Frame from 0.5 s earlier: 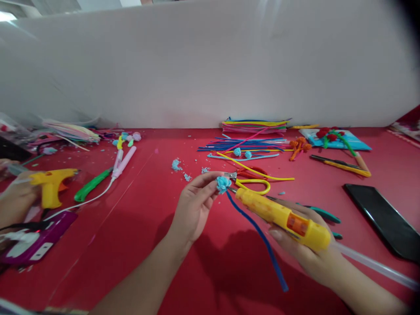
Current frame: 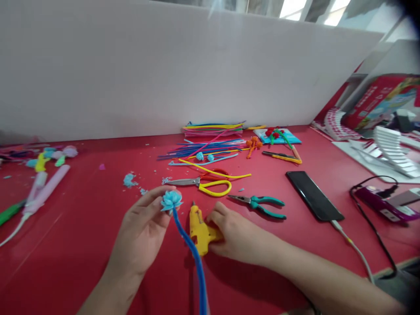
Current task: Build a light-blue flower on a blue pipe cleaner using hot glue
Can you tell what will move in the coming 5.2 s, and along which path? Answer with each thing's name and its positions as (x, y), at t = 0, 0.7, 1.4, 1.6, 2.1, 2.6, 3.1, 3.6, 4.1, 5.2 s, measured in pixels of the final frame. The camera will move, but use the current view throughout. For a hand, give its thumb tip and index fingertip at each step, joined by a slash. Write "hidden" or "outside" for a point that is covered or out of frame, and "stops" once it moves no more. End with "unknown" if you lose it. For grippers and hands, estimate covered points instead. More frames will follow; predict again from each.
yellow hot glue gun: (201, 233) (209, 244) stops
light-blue flower on a blue pipe cleaner: (172, 204) (196, 218) (207, 226) (207, 228) (208, 229) (209, 229) (209, 228) (208, 227) (208, 226) (206, 222)
small light-blue petal: (241, 190) (232, 202) (214, 226) (212, 230) hidden hidden hidden hidden hidden hidden
left hand: (164, 198)/(165, 189) (193, 212)/(196, 204) (204, 220)/(207, 213) (205, 222)/(208, 214) (206, 223)/(209, 215) (207, 222)/(210, 214) (207, 221)/(210, 215) (207, 219)/(210, 214) (206, 220)/(210, 214) (200, 232)/(204, 223)
right hand: (212, 242)/(209, 228) (237, 187)/(233, 185) (216, 225)/(216, 225) (213, 227)/(213, 226) (214, 223)/(210, 220) (222, 222)/(217, 226) (220, 224)/(216, 229) (219, 223)/(217, 225) (218, 224)/(216, 226) (218, 217)/(217, 222)

